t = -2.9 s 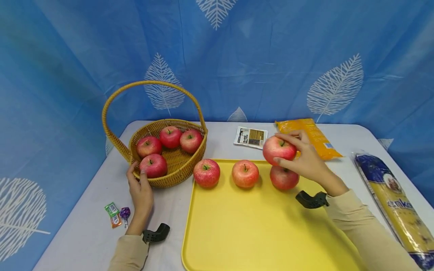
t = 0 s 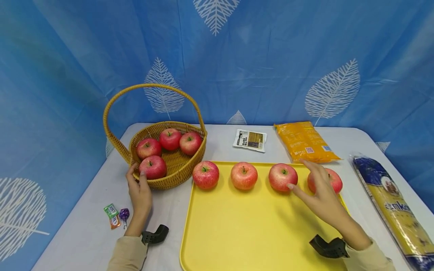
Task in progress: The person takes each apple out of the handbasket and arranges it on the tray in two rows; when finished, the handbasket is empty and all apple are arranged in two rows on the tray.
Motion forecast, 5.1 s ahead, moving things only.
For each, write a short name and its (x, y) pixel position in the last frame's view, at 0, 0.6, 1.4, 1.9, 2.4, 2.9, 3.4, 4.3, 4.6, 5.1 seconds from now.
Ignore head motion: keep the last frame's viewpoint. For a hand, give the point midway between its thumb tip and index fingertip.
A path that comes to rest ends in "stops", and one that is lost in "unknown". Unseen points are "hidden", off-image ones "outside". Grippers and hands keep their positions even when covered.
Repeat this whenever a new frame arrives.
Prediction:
right hand: (297, 173) (233, 186) (176, 173) (158, 161) (154, 154) (152, 162) (151, 163) (149, 164) (149, 165) (149, 161)

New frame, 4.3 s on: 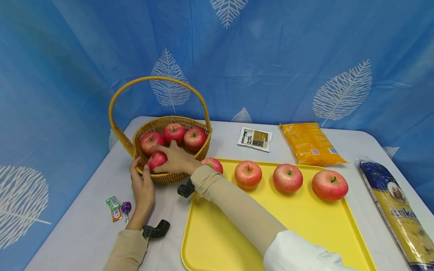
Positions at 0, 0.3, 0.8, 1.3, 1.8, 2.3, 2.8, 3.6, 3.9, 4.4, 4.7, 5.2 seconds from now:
red apple: (158, 162) (157, 161) (157, 157) (158, 152) (161, 158) (165, 166) (176, 198) (200, 226) (201, 223) stops
right hand: (153, 159) (153, 159) (153, 155) (154, 151) (160, 157) (166, 170) (179, 203) (202, 236) (203, 230) (202, 227) (202, 226) (207, 214)

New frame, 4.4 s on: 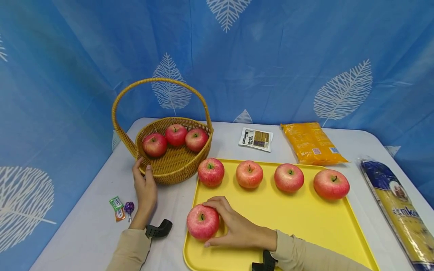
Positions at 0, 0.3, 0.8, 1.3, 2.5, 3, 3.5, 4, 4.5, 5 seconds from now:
red apple: (196, 139) (196, 139) (196, 139) (196, 139) (196, 139) (194, 140) (194, 141) (191, 143) stops
right hand: (204, 226) (204, 225) (209, 213) (210, 181) (190, 130) (189, 127) (189, 135) (188, 139) (184, 140) (180, 139)

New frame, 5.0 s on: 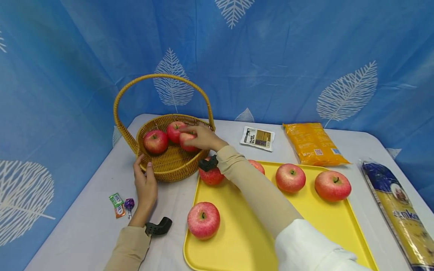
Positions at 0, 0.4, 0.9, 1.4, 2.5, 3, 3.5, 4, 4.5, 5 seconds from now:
red apple: (190, 141) (189, 139) (190, 142) (196, 153) (244, 206) (261, 223) (260, 233) (261, 237) stops
right hand: (182, 137) (182, 135) (183, 139) (189, 151) (235, 209) (252, 227) (250, 237) (250, 234) stops

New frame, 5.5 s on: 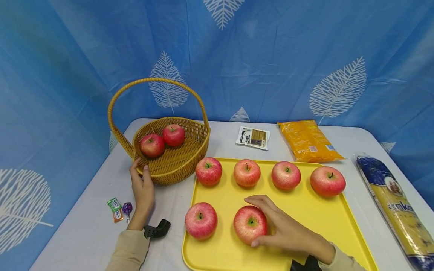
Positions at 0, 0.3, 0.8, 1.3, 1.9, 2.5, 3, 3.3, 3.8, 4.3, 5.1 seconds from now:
right hand: (250, 222) (253, 209) (245, 178) (212, 149) (187, 130) (175, 124) (176, 126) (178, 126) (181, 129) (181, 126) (177, 128)

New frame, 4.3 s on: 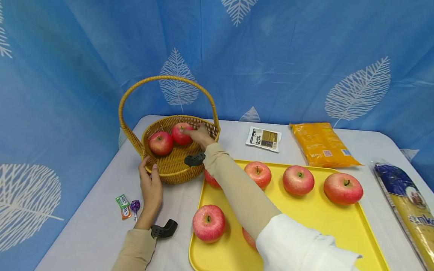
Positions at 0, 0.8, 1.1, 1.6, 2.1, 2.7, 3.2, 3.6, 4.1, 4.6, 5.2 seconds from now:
red apple: (182, 133) (182, 133) (182, 134) (183, 134) (183, 135) (181, 138) (181, 140) (182, 142) (182, 142) (183, 145) (191, 146)
right hand: (191, 126) (187, 127) (187, 127) (185, 128) (186, 128) (177, 132) (176, 136) (175, 137) (175, 137) (176, 139) (186, 140)

